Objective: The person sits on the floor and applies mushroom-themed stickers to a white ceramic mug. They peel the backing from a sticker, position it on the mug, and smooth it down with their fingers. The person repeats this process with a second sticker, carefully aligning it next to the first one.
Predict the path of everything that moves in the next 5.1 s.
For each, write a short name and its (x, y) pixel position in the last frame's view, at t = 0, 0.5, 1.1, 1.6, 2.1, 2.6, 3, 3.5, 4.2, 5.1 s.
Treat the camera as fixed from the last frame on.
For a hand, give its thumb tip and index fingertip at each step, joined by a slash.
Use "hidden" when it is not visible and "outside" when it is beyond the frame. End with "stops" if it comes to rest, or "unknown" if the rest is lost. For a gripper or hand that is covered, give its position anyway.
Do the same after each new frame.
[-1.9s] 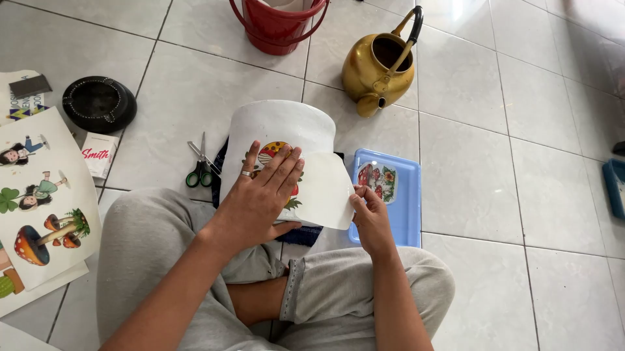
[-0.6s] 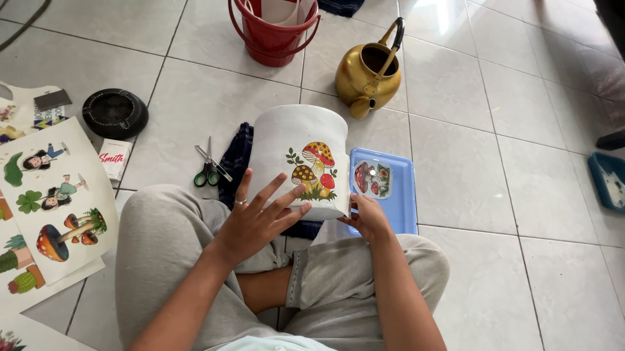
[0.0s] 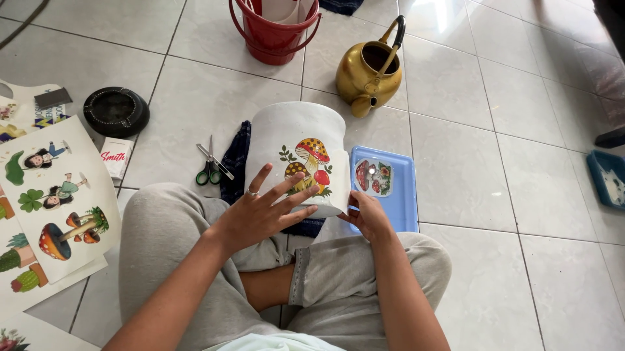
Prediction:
white ceramic pot: (295, 159) (294, 157) (293, 152) (296, 149) (300, 143) (308, 145) (311, 144) (307, 149) (322, 156) (303, 151)
white sticker backing paper: (339, 181) (336, 183) (333, 183) (334, 188) (357, 185) (372, 180) (371, 178) (370, 177) (381, 175) (376, 179)
left hand: (292, 200)/(321, 204) (288, 202)/(303, 193) (310, 202)/(322, 184) (313, 201)/(325, 178) (316, 199)/(334, 189) (321, 200)/(339, 191) (318, 171)/(324, 144) (303, 153)/(310, 132) (362, 146)/(361, 126) (288, 126)/(282, 100)
right hand: (352, 189)/(343, 194) (350, 183)/(344, 190) (350, 189)/(350, 195) (351, 195)/(348, 201) (383, 191)/(378, 194) (398, 175)/(392, 177) (398, 174)/(392, 176) (394, 171)/(388, 175) (405, 173)/(399, 176) (403, 175)/(394, 174)

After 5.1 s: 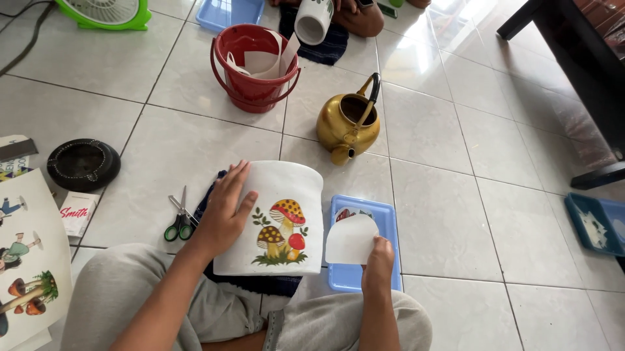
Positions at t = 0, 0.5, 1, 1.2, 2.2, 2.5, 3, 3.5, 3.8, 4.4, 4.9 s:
white ceramic pot: (270, 217) (246, 217) (256, 219) (259, 220) (264, 220) stops
white sticker backing paper: (352, 240) (348, 243) (347, 244) (347, 243) (346, 243) (346, 241) (344, 240) (344, 240) (351, 234) (330, 189) (252, 65)
left hand: (255, 193)/(250, 164) (281, 281)/(271, 230) (250, 261)/(242, 214) (239, 246)/(230, 202) (254, 237)/(262, 202) (284, 280)/(294, 243) (264, 250)/(257, 207) (281, 272)/(294, 258) (263, 292)/(288, 282) (194, 233)/(202, 210) (152, 226)/(186, 201)
right hand: (379, 237)/(371, 234) (372, 241)/(366, 239) (371, 242)/(365, 239) (370, 242)/(365, 238) (372, 241)/(365, 238) (370, 240)/(363, 239) (368, 235)/(364, 237) (371, 239)/(364, 236) (380, 236)/(376, 233) (325, 136)/(325, 130) (327, 115)/(315, 121)

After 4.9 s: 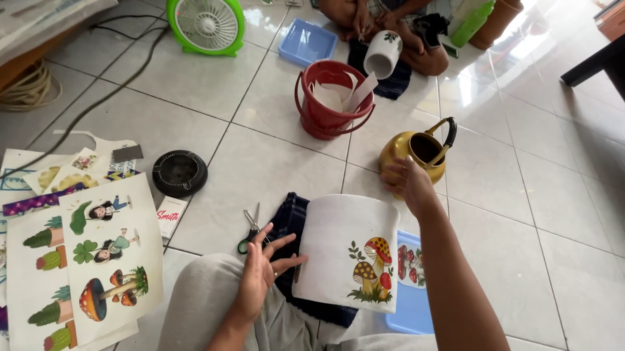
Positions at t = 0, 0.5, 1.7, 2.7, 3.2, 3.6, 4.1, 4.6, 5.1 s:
white ceramic pot: (348, 252) (347, 252) (370, 253) (359, 271) (345, 267) (350, 268) (352, 265) (364, 270) (364, 270)
red mushroom sticker: (412, 265) (412, 265) (424, 267) (475, 243) (405, 268) (394, 286) (424, 281) (415, 275) (416, 315)
left hand: (248, 244)/(272, 223) (261, 248)/(280, 229) (341, 306)/(319, 261) (359, 212)/(356, 218) (356, 205)/(353, 211) (362, 206)/(341, 217) (391, 216)/(377, 216) (362, 241)/(370, 236) (396, 289)/(385, 241)
right hand: (409, 157)/(392, 159) (415, 230)/(399, 230) (435, 261)/(435, 269) (478, 245)/(477, 252) (404, 279)/(400, 269) (386, 309)/(379, 315) (438, 301)/(426, 298) (411, 291)/(405, 301) (422, 301)/(398, 287)

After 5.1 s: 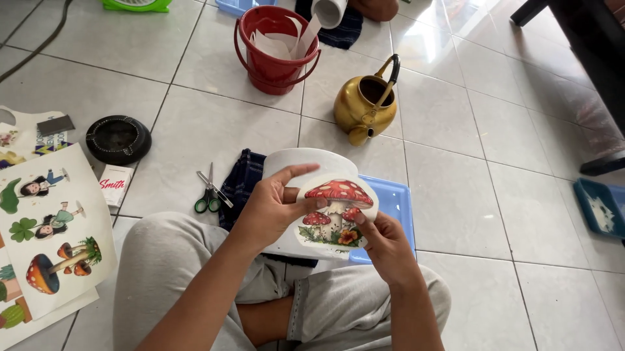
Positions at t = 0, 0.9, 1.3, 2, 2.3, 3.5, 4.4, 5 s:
red mushroom sticker: (335, 214) (326, 223) (329, 225) (336, 214) (351, 205) (345, 223) (338, 222) (330, 219)
left hand: (326, 202)/(321, 166) (319, 204)/(319, 206) (318, 204)/(320, 204) (314, 211)/(312, 206) (296, 197)/(294, 175) (307, 256)/(297, 190) (300, 257)/(294, 203) (299, 254)/(295, 200)
right hand: (357, 214)/(338, 208) (347, 220)/(332, 222) (347, 220)/(334, 219) (349, 208)/(343, 211) (365, 202)/(359, 199) (353, 215)/(352, 210) (346, 215)/(344, 210) (329, 210)/(329, 211)

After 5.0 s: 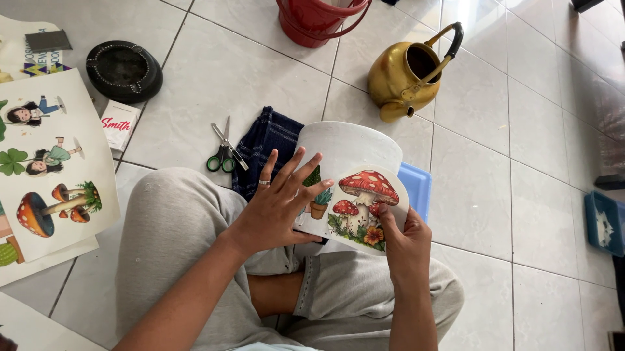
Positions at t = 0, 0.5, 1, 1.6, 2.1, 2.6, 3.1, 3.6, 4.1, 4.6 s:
white ceramic pot: (347, 181) (346, 181) (345, 182) (339, 180) (333, 177) (331, 175) (331, 175) (335, 177) (328, 184) (340, 179)
red mushroom sticker: (365, 209) (364, 209) (359, 206) (334, 196) (315, 187) (312, 186) (312, 188) (314, 187) (408, 135) (448, 185)
left hand: (325, 240)/(333, 184) (322, 239)/(332, 191) (319, 239)/(328, 188) (302, 232)/(312, 181) (287, 232)/(291, 176) (286, 229)/(288, 175) (288, 232)/(291, 176) (292, 229)/(279, 156) (289, 231)/(265, 150) (319, 210)/(306, 150)
right hand: (373, 202)/(371, 202) (372, 202)/(370, 205) (389, 201)/(375, 206) (386, 186)/(374, 210) (367, 170)/(347, 188) (366, 167)/(344, 181) (382, 179)/(367, 191) (350, 183)/(352, 188) (489, 148)/(482, 143) (493, 184)/(489, 179)

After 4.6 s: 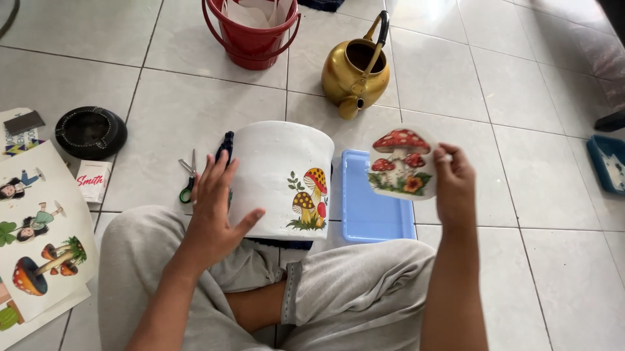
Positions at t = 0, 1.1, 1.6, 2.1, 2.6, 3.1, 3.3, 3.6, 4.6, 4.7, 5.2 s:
white ceramic pot: (280, 180) (249, 196) (258, 194) (291, 210) (287, 190) (291, 175) (299, 163) (292, 166) (207, 153) stops
red mushroom sticker: (401, 163) (379, 165) (378, 168) (389, 183) (387, 178) (376, 170) (386, 171) (351, 182) (293, 169) (296, 169) (330, 183)
left hand: (264, 213)/(238, 161) (325, 164)/(322, 164) (329, 162)/(305, 175) (339, 139)/(292, 171) (330, 122)/(304, 141) (338, 105)/(310, 124) (300, 103)/(294, 91) (304, 225)/(306, 177) (251, 197)/(226, 147) (259, 192)/(233, 144) (305, 188)/(288, 164)
right hand: (440, 151)/(436, 148) (409, 160)/(402, 155) (406, 163)/(399, 160) (416, 180)/(410, 176) (412, 173)/(406, 168) (402, 163)/(396, 160) (409, 167)/(403, 160) (375, 171)/(370, 166) (321, 160)/(316, 152) (329, 157)/(323, 149) (348, 175)/(341, 167)

